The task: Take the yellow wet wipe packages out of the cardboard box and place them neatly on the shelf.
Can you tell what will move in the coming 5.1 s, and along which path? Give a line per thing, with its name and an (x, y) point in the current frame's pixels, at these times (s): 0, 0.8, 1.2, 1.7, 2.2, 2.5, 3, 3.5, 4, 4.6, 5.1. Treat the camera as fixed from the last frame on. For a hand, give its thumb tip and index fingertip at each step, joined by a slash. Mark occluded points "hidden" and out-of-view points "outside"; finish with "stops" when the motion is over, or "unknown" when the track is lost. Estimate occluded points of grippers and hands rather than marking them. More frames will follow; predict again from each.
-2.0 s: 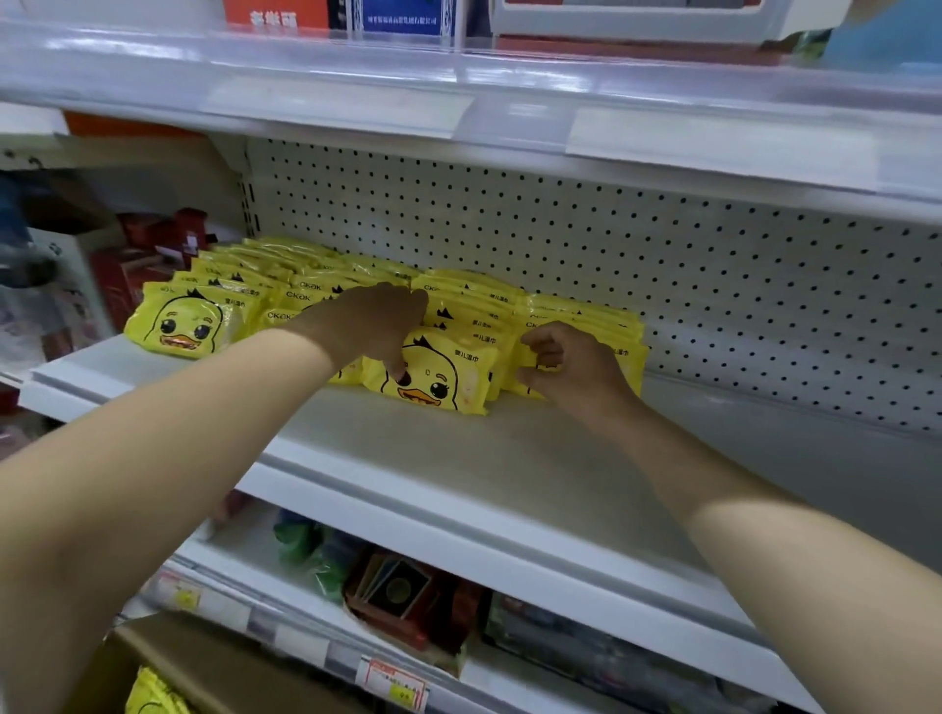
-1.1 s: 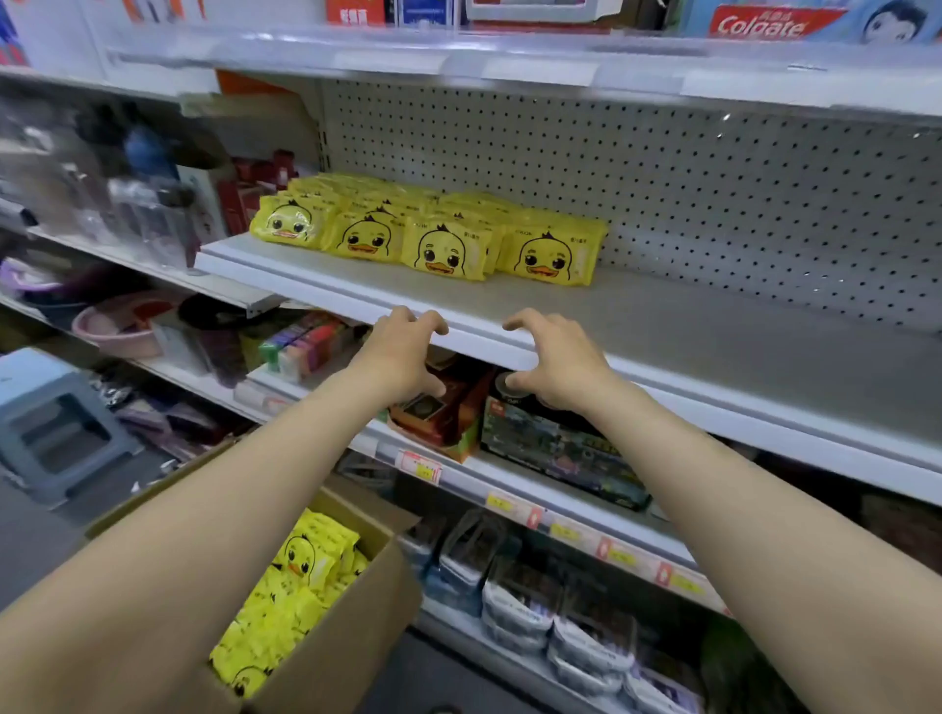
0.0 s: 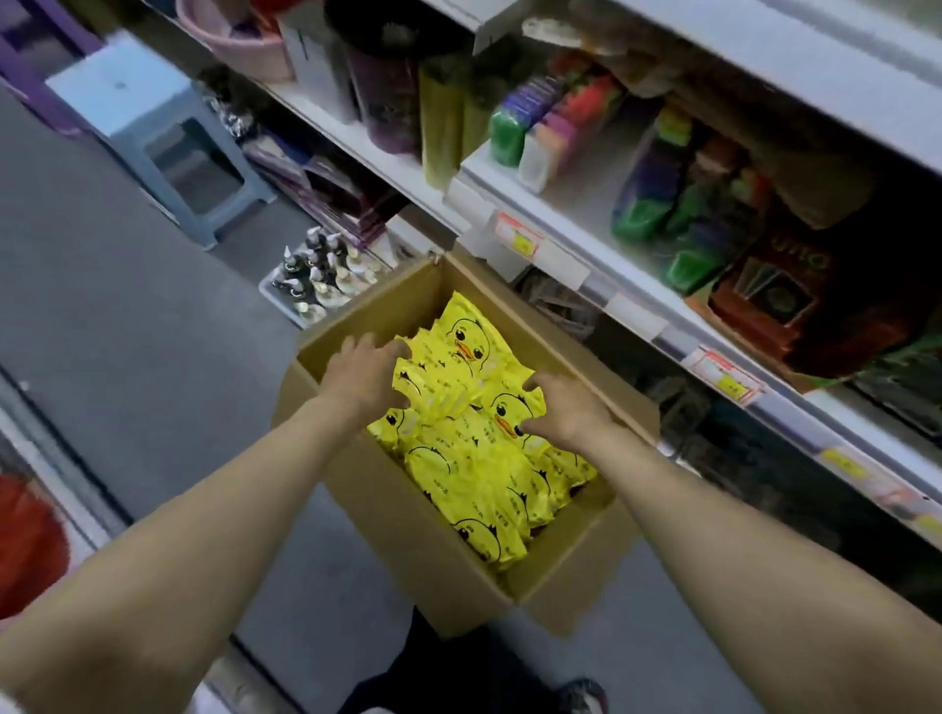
yellow duck wet wipe pack: hidden (393, 390) (396, 394) (403, 398) (537, 481) (813, 600) outside outside outside outside hidden
yellow duck wet wipe pack: (514, 412) (514, 412) (504, 417) (510, 439) (635, 462) (886, 522) outside outside outside outside outside
left hand: (411, 403)/(407, 351) (405, 415)/(410, 381) (408, 411)/(408, 387) (419, 407)/(407, 404) (568, 431)/(523, 437) outside/(799, 524) outside outside outside outside outside
right hand: (516, 427)/(527, 387) (509, 415)/(531, 395) (498, 428)/(526, 403) (509, 439)/(542, 418) (637, 488)/(644, 473) (913, 561)/(927, 550) outside outside outside outside outside

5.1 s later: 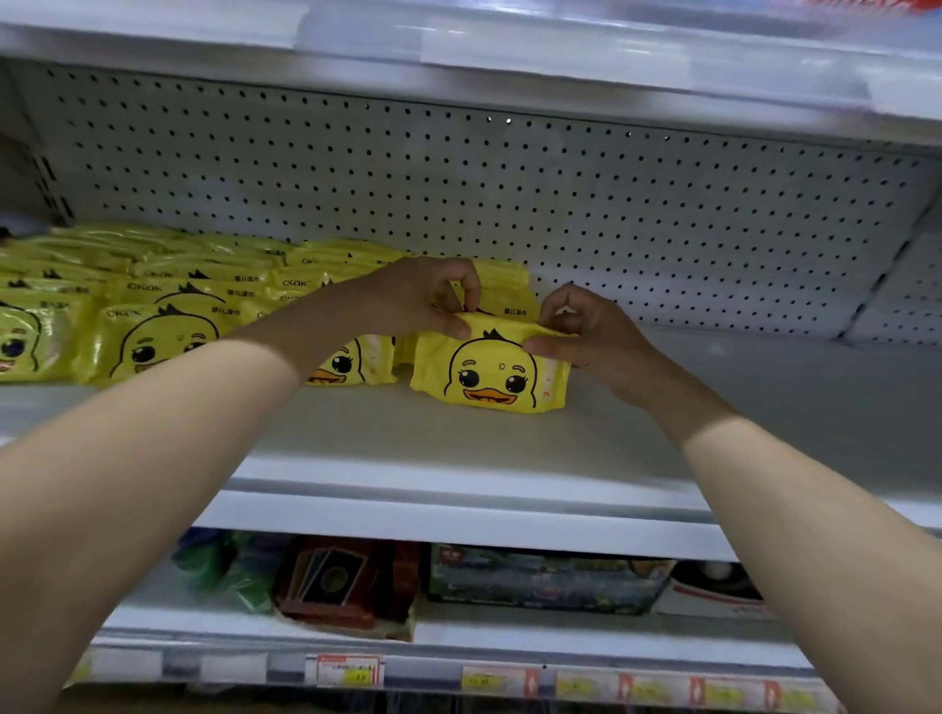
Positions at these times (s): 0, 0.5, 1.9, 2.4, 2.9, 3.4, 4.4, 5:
yellow duck wet wipe pack: (490, 368) (479, 358) (464, 353) (467, 351) (471, 360) stops
left hand: (473, 338)/(473, 313) (457, 320)/(451, 313) (453, 304)/(448, 295) (455, 302)/(454, 298) (443, 294)/(438, 286) (461, 351)/(431, 300) outside outside
right hand: (528, 352)/(545, 328) (521, 321)/(530, 326) (515, 305)/(518, 298) (524, 300)/(526, 295) (520, 296)/(520, 281) (541, 349)/(548, 296) outside outside

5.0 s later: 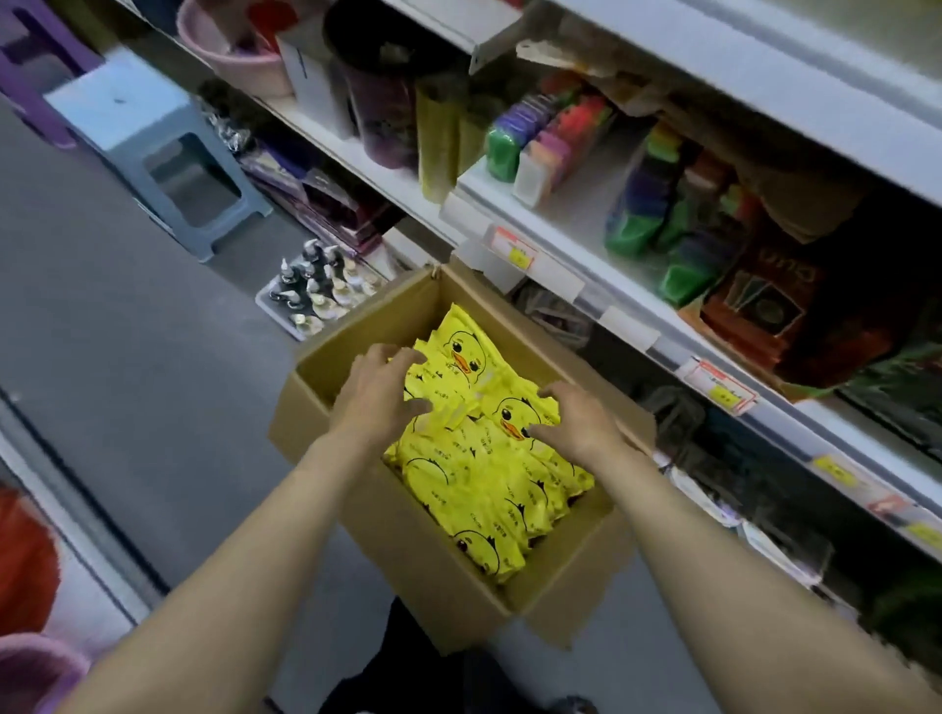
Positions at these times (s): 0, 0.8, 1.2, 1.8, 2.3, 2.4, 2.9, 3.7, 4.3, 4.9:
yellow duck wet wipe pack: (464, 352) (475, 364) (461, 379) (596, 416) outside outside outside outside outside outside
yellow duck wet wipe pack: (518, 418) (511, 420) (517, 421) (645, 478) outside outside outside outside outside outside
left hand: (430, 401)/(425, 352) (459, 355)/(474, 334) (456, 372)/(456, 355) (621, 474)/(611, 427) outside outside outside outside outside outside
right hand: (521, 430)/(536, 392) (515, 423)/(537, 397) (529, 432)/(537, 408) (678, 488)/(701, 511) outside outside outside outside outside outside

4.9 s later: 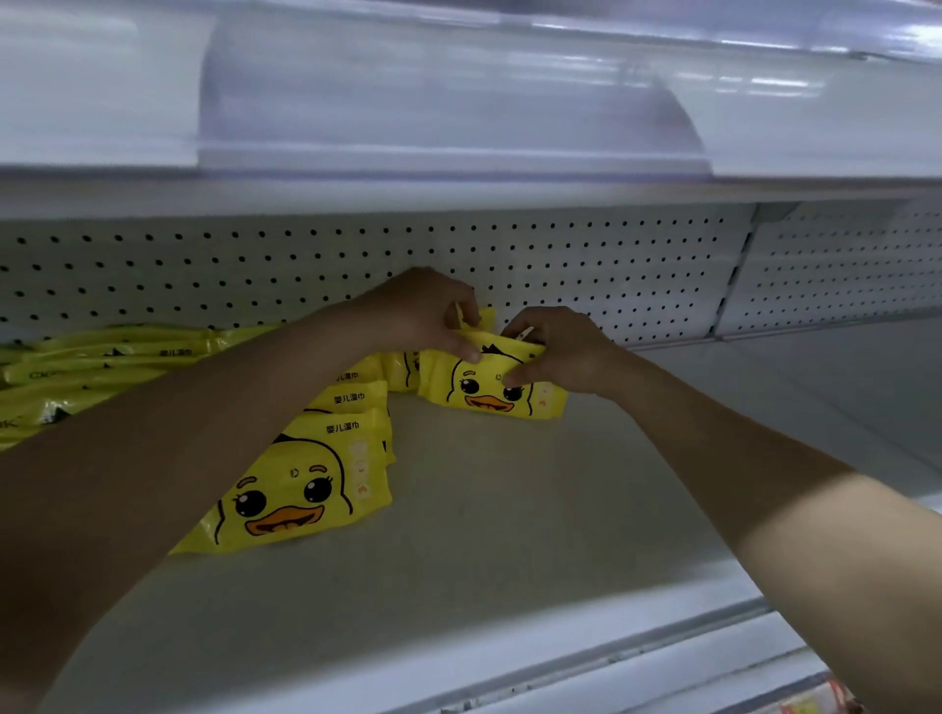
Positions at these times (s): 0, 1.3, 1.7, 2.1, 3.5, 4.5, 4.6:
yellow duck wet wipe pack: (493, 378) (470, 374) stops
left hand: (477, 360)/(473, 327) (503, 448)/(452, 369) outside unknown
right hand: (505, 389)/(504, 345) (530, 431)/(543, 361) outside outside outside outside outside

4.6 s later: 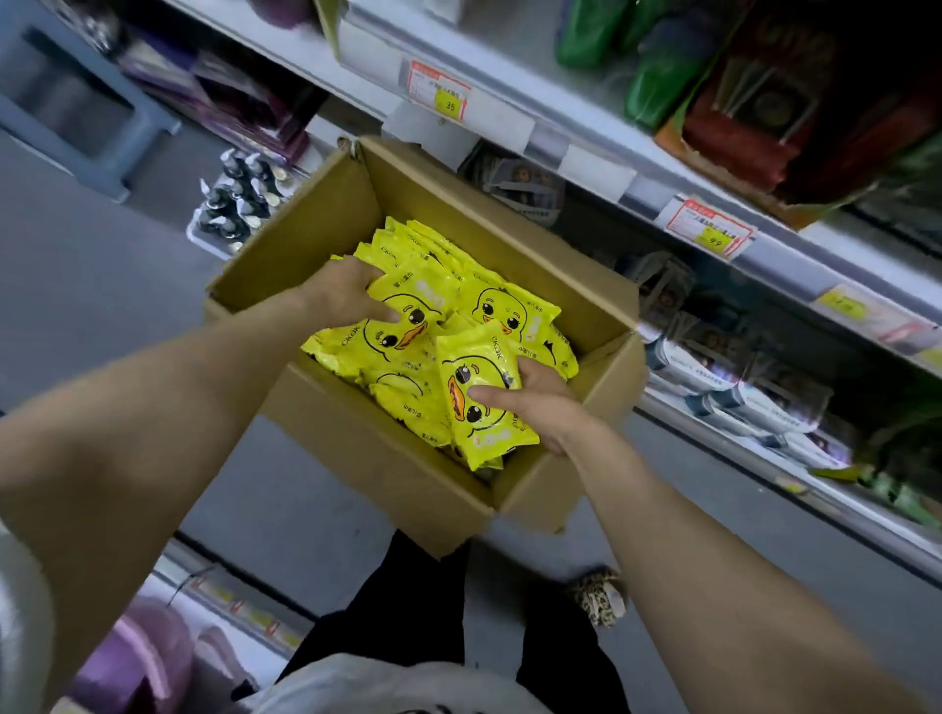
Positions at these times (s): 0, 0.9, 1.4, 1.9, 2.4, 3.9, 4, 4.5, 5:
yellow duck wet wipe pack: (399, 318) hidden hidden outside outside hidden hidden hidden hidden
yellow duck wet wipe pack: (483, 395) outside hidden hidden hidden outside outside outside outside
right hand: (461, 388)/(486, 366) outside unknown

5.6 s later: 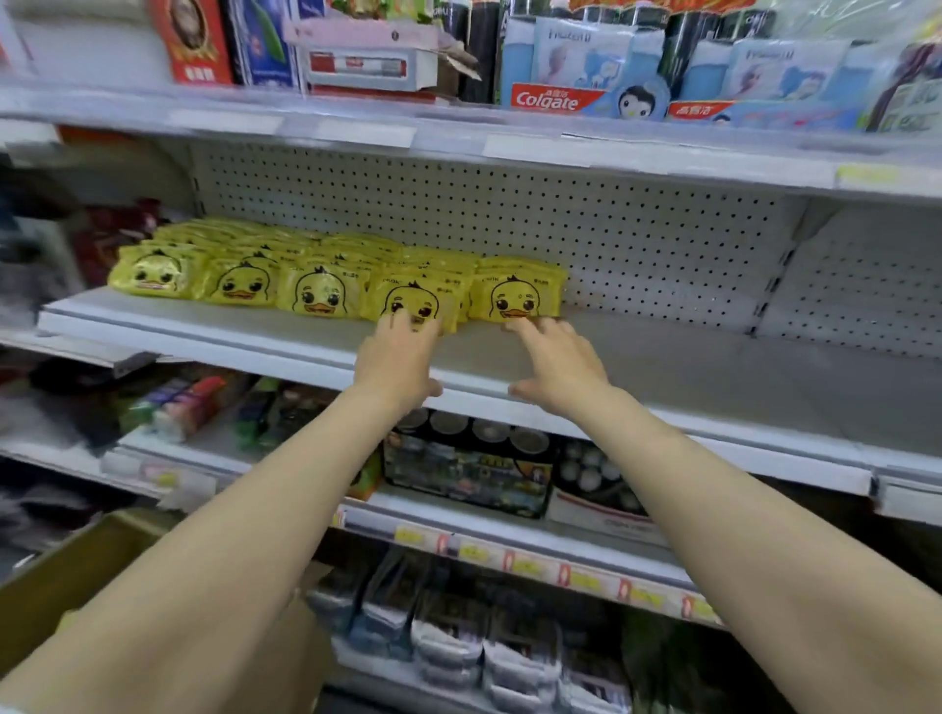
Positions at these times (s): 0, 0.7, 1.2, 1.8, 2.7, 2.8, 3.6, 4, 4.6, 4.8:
yellow duck wet wipe pack: hidden hidden (72, 657) (72, 657) (100, 653) (104, 652) (171, 644) (327, 547) (524, 359) (532, 313)
yellow duck wet wipe pack: hidden (229, 622) (229, 622) (229, 622) (215, 632) (215, 633) (270, 592) (439, 492) (637, 330) (656, 309)
left hand: (437, 388)/(433, 327) (131, 521)/(122, 449) outside (42, 699)/(71, 647) (79, 663)/(107, 618) (76, 658)/(103, 626) (193, 602)/(188, 596) (322, 580)/(337, 550) (527, 377)/(522, 342) (533, 330)/(531, 311)
right hand: (511, 388)/(512, 324) (247, 495)/(227, 427) (97, 554)/(102, 502) (157, 682)/(191, 630) (188, 646)/(215, 620) (188, 645)/(217, 619) (249, 604)/(267, 594) (430, 526)/(447, 507) (635, 351)/(652, 334) (653, 323)/(665, 306)

